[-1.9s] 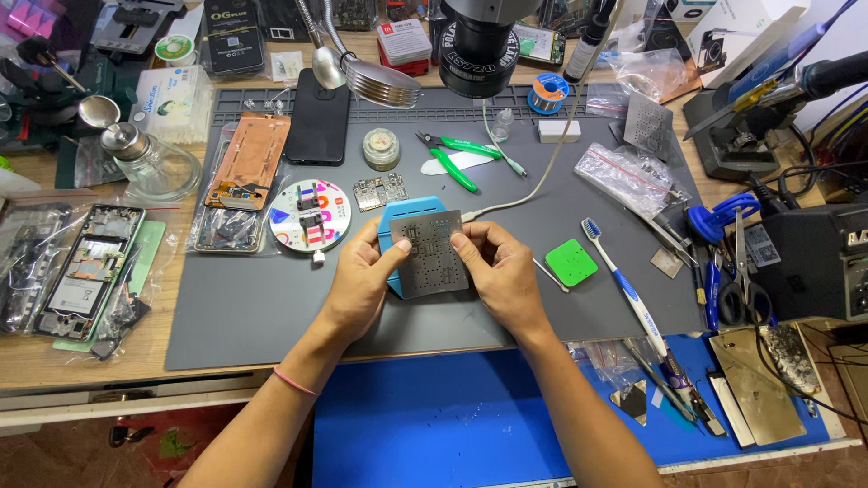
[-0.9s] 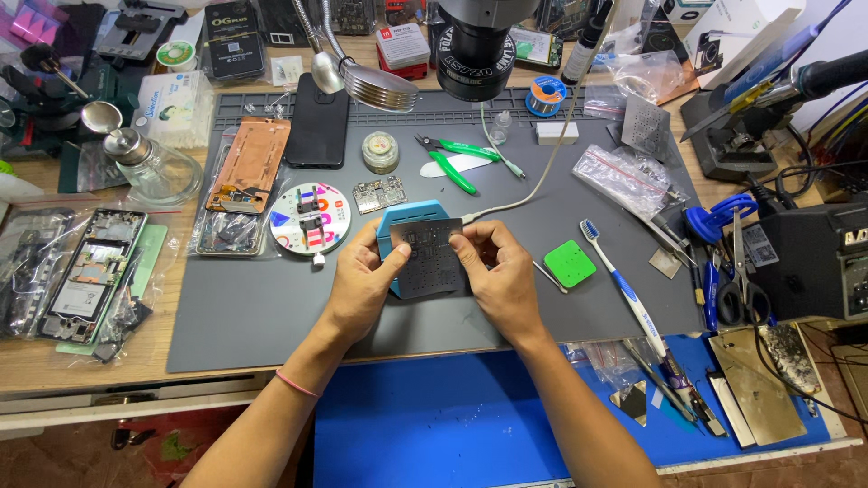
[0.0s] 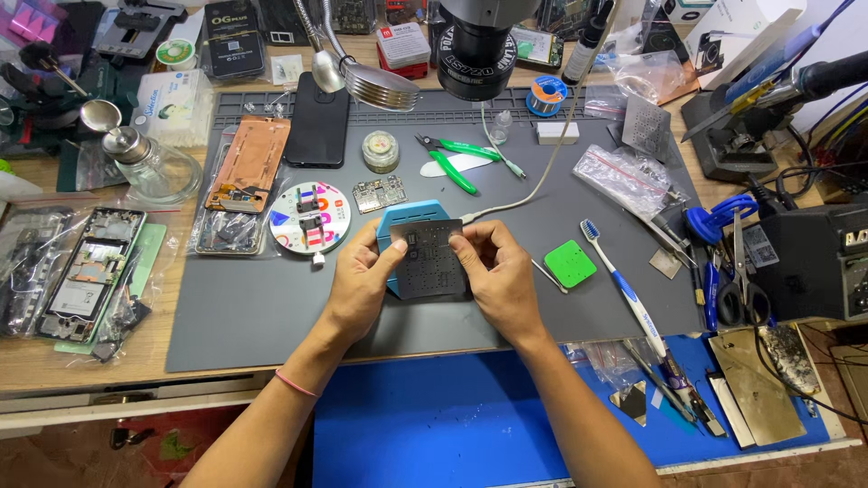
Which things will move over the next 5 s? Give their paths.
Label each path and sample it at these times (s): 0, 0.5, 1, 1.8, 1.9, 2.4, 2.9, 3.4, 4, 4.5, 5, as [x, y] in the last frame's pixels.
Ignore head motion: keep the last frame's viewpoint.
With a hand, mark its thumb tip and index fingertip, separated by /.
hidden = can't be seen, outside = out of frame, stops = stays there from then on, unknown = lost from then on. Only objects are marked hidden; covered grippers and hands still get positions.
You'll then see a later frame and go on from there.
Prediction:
perforated metal reballing stencil: [429, 259] [428, 260] [430, 259] [427, 263] [426, 263] [427, 262] [434, 271] [437, 273] [412, 239] [427, 222] [430, 223]
light blue octagonal reballing pad: [416, 249] [416, 250] [417, 251] [415, 252] [415, 252] [415, 252] [424, 260] [429, 262] [392, 237] [405, 233] [411, 233]
left hand: [408, 239]/[415, 218] [409, 239]/[415, 216] [406, 237]/[417, 214] [403, 238]/[414, 214] [402, 236]/[415, 215] [410, 244]/[420, 221] [415, 246]/[421, 234] [413, 243]/[427, 229] [375, 238]/[373, 214] [383, 251]/[380, 223] [389, 241]/[393, 219]
right hand: [452, 238]/[459, 239] [452, 237]/[459, 238] [452, 238]/[458, 237] [449, 243]/[458, 242] [449, 243]/[458, 242] [449, 243]/[459, 240] [442, 245]/[458, 225] [443, 246]/[459, 226] [431, 247]/[453, 192] [453, 217]/[476, 176] [454, 218]/[473, 180]

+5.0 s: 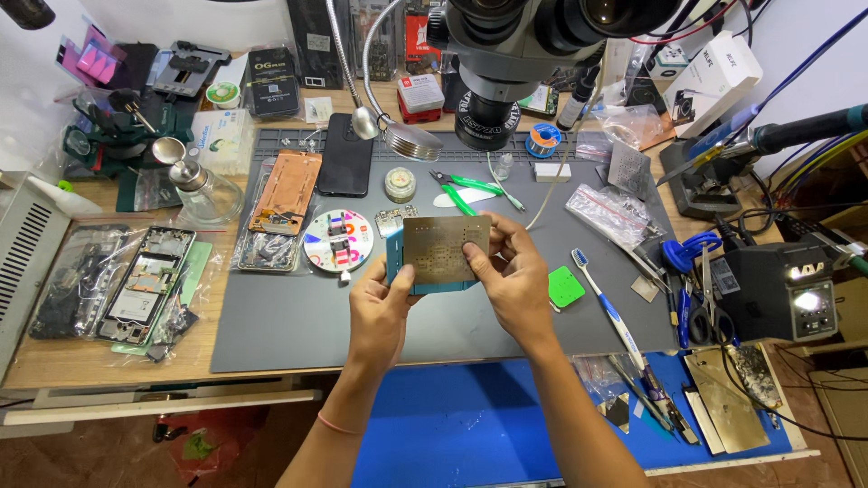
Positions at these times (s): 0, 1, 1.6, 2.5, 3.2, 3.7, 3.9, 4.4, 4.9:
perforated metal reballing stencil: [446, 249] [445, 260] [449, 264] [449, 263] [448, 261] [444, 264] [446, 263] [474, 246] [461, 256]
light blue octagonal reballing pad: [430, 258] [434, 268] [436, 271] [436, 272] [430, 268] [426, 269] [423, 268] [418, 272] [418, 276]
left hand: [412, 264]/[415, 244] [425, 263]/[423, 259] [423, 274]/[420, 251] [423, 278]/[415, 255] [418, 272]/[406, 245] [415, 266]/[406, 243] [412, 263]/[406, 243] [402, 261]/[399, 246] [398, 272]/[399, 250]
right hand: [466, 246]/[482, 215] [453, 268]/[478, 225] [456, 271]/[481, 244] [476, 261]/[489, 253] [474, 261]/[482, 251] [470, 263]/[474, 258] [476, 262]/[478, 261] [504, 254]/[501, 253] [491, 265]/[492, 253]

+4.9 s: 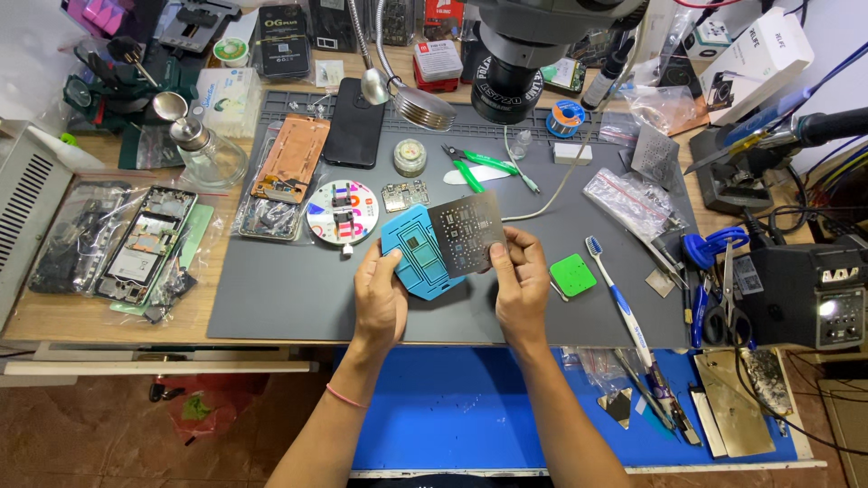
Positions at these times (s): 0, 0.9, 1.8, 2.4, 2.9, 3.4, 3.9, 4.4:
perforated metal reballing stencil: [468, 235] [432, 255] [433, 256] stops
left hand: [401, 246]/[404, 224] [395, 249]/[405, 226] [407, 249]/[410, 222] [408, 248]/[411, 223] [419, 249]/[417, 227] [418, 251]/[417, 228] [415, 252]/[417, 230] [417, 255]/[419, 235]
right hand: [499, 246]/[501, 234] [464, 254]/[465, 247] [464, 255]/[465, 250] [465, 256]/[467, 252] [462, 256]/[470, 256] [458, 255]/[469, 239] stops

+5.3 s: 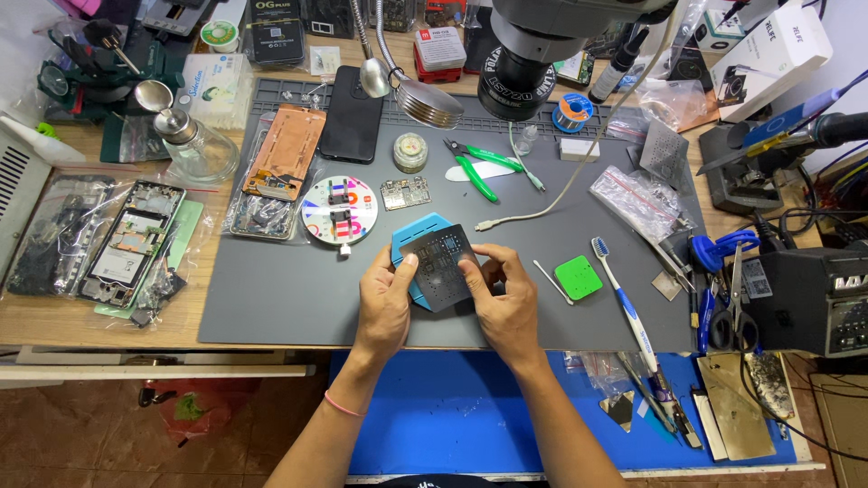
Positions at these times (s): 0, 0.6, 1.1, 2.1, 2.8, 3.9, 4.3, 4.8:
perforated metal reballing stencil: [441, 267] [441, 266] [441, 269] [442, 268] [449, 278] stops
light blue octagonal reballing pad: [430, 260] [431, 261] [431, 261] [430, 260] [438, 270] [440, 273] stops

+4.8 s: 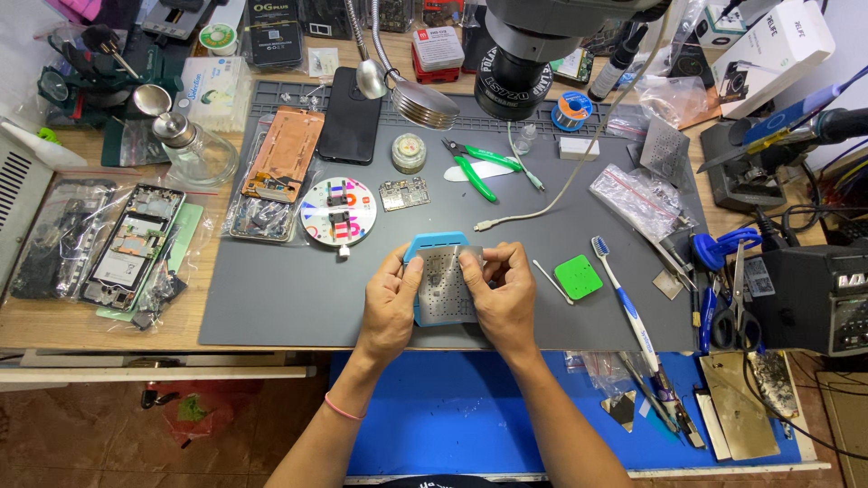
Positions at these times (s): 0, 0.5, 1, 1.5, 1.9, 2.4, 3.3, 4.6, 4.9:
perforated metal reballing stencil: [449, 285] [447, 285] [446, 285] [450, 280] [481, 266] [477, 270] [451, 280] stops
left hand: [419, 260]/[430, 240] [413, 258]/[430, 240] [417, 260]/[431, 238] [401, 253]/[423, 232] [419, 265]/[423, 237] [431, 257]/[419, 241] [406, 257]/[428, 238] [404, 259]/[425, 238] [423, 264]/[427, 241]
right hand: [464, 257]/[483, 260] [461, 259]/[479, 260] [458, 258]/[474, 259] [470, 257]/[474, 260] [517, 245]/[509, 253] [511, 249]/[506, 256] [466, 256]/[471, 242] stops

